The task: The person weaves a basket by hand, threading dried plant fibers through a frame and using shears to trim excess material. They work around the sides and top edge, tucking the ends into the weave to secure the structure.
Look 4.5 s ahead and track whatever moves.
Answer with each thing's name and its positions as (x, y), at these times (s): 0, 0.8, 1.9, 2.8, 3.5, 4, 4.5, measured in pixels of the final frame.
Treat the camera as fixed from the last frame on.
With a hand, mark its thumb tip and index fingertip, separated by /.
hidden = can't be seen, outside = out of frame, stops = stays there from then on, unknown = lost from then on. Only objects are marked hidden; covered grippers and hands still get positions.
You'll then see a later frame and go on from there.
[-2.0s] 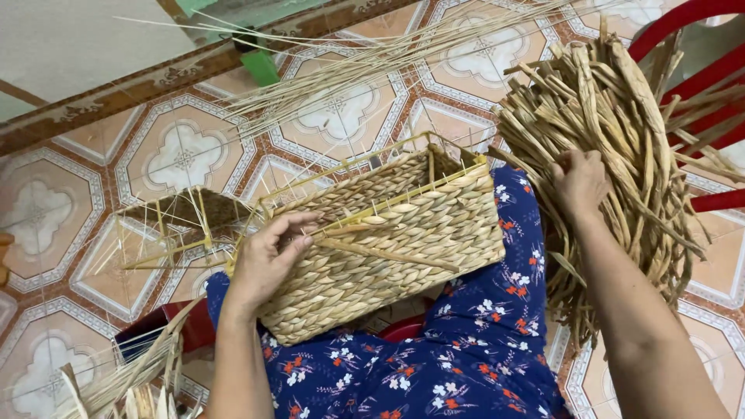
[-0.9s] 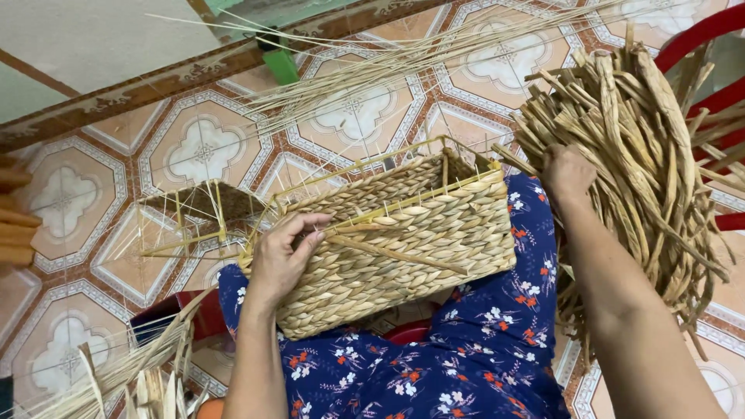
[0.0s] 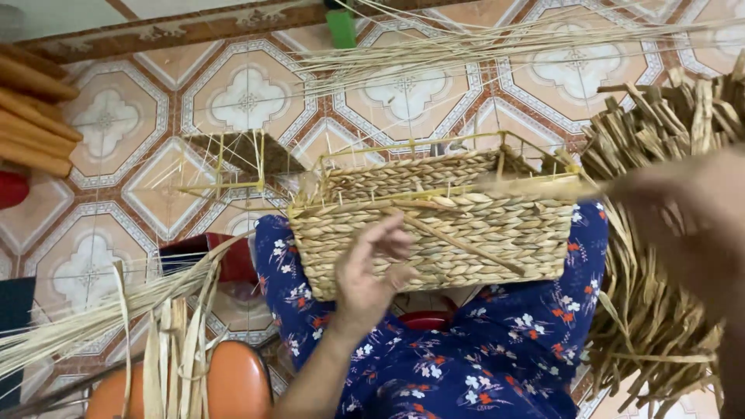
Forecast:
long dried fiber strand: hidden (541, 235) (542, 235) (526, 280) (557, 287) (562, 208) (550, 192)
short dried fiber strand: (463, 246) (413, 216) (410, 219) (485, 184) (428, 207) hidden hidden
left hand: (412, 260)/(399, 218) (396, 203)/(392, 193) (393, 199)/(394, 189) (410, 199)/(414, 195) (414, 205)/(417, 197) (427, 203)/(417, 194) (425, 211)/(417, 206)

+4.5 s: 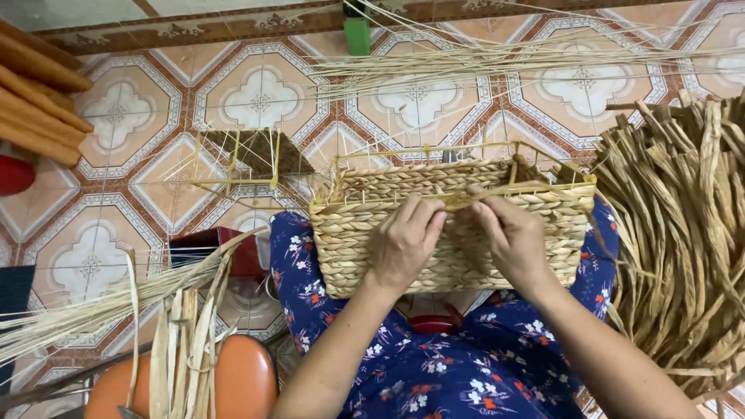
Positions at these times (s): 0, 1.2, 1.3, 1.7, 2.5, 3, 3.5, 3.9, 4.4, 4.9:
long dried fiber strand: (570, 198) (506, 184) (530, 147) (525, 144) (543, 192) (442, 223) (478, 167) (556, 133) (469, 184) (470, 186)
left hand: (444, 213)/(437, 207) (437, 219)/(434, 207) (438, 219)/(435, 205) (439, 216)/(433, 200) (428, 203)/(422, 194) (428, 203)/(420, 193) (422, 205)/(420, 164) (429, 204)/(422, 193) (424, 179)/(420, 161) (461, 198)/(462, 180)
right hand: (467, 216)/(461, 204) (457, 200)/(442, 183) (453, 182)/(441, 176) (432, 194)/(422, 194) (469, 168)/(471, 167) (464, 160)/(458, 158) (528, 144)/(517, 135) (560, 106)/(580, 103) (477, 184)/(470, 184) (482, 180)/(474, 186)

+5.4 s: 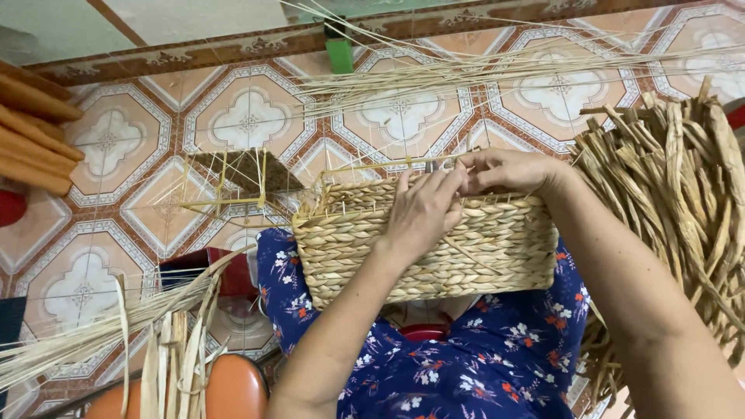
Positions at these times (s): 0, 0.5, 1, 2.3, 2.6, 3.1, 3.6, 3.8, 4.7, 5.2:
long dried fiber strand: (463, 186) (445, 188) (417, 208) (502, 292) (492, 290) (500, 299) (472, 268) (502, 233) (538, 168) (537, 169)
short dried fiber strand: (468, 256) (468, 256) (468, 256) (446, 198) (454, 204) (473, 209) (476, 208) hidden hidden hidden
left hand: (456, 203)/(458, 184) (428, 189)/(425, 190) (404, 225)/(409, 205) (422, 209)/(426, 198) (440, 206)/(442, 199) (442, 203)/(447, 197) (442, 210)/(447, 201) (460, 216)/(460, 208) (448, 205)/(451, 195) (447, 207)/(451, 196)
right hand: (467, 188)/(463, 188) (464, 199)/(457, 197) (420, 191)/(429, 194) (446, 205)/(447, 200) (461, 223)/(462, 204) (501, 218)/(512, 215) (481, 281)/(484, 272) (514, 250)/(515, 238) (507, 193)/(500, 170) (472, 213)/(471, 196)

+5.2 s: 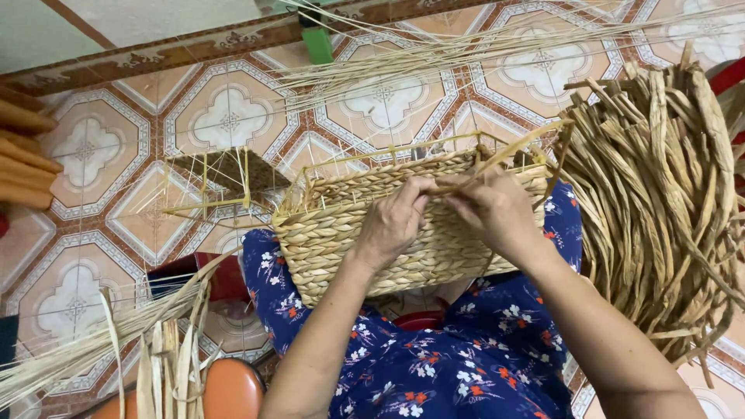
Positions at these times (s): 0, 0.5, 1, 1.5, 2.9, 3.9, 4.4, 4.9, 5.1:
long dried fiber strand: (512, 149) (504, 192) (468, 208) (488, 233) (462, 236) stops
left hand: (425, 196)/(427, 185) (441, 198)/(443, 191) (440, 195)/(442, 188) (449, 187)/(448, 183) (360, 246)/(365, 235) (355, 254)/(358, 244) (355, 252)/(359, 243) stops
right hand: (450, 200)/(448, 183) (497, 199)/(506, 185) (480, 226)/(489, 205) (463, 195)/(468, 184) (644, 168)/(639, 159) (628, 186)/(636, 184) (687, 177)/(705, 162) (553, 139)/(560, 131) (556, 130)/(563, 120)

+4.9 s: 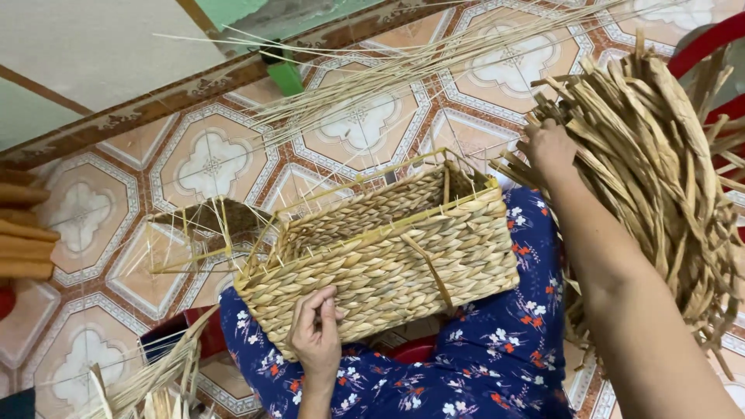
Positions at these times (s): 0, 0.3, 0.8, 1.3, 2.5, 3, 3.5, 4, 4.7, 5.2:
woven rectangular basket: (378, 258) (379, 255) (373, 259) (373, 265) (371, 272) (372, 269) stops
long dried fiber strand: (432, 268) (432, 268) (432, 268) (432, 268) (432, 268) (448, 237) (442, 233) (448, 215) (448, 223) (453, 288)
long dried fiber strand: hidden (541, 111) (557, 139) (616, 239) (518, 257) (520, 290) (497, 225) (481, 311) (487, 302) (513, 278)
left hand: (329, 299)/(331, 289) (327, 297)/(329, 287) (329, 297)/(330, 287) (349, 281)/(349, 268) (410, 237)/(404, 236) (427, 239)/(423, 228) (408, 232)/(411, 224) (423, 228)/(423, 222) (421, 221)/(425, 217) (443, 231)/(434, 224)

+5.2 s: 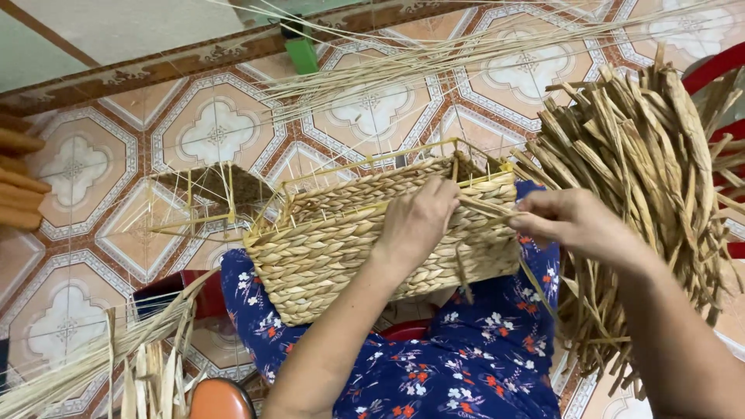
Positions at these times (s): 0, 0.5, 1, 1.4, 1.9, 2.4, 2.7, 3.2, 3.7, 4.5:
long dried fiber strand: (461, 265) (463, 205) hidden hidden hidden hidden hidden hidden hidden hidden
long dried fiber strand: (521, 258) (513, 268) (469, 263) (585, 182) (582, 228) (481, 199) (548, 199) (510, 235) (543, 249) (501, 191)
left hand: (459, 208)/(451, 200) (438, 192)/(438, 190) (444, 190)/(440, 185) (452, 192)/(448, 190) (455, 193)/(454, 193) (454, 188)/(458, 179) (468, 198)/(463, 191) (463, 185)/(461, 182) (468, 185)/(472, 183) (478, 191)/(472, 187)
right hand: (529, 223)/(521, 225) (468, 211)/(459, 192) (468, 217)/(466, 198) (719, 186)/(740, 168) (517, 214)/(518, 217) (490, 234)/(466, 229) (516, 190)/(505, 169) (474, 204)/(476, 193) (533, 191)/(525, 188) (517, 194)/(513, 179)

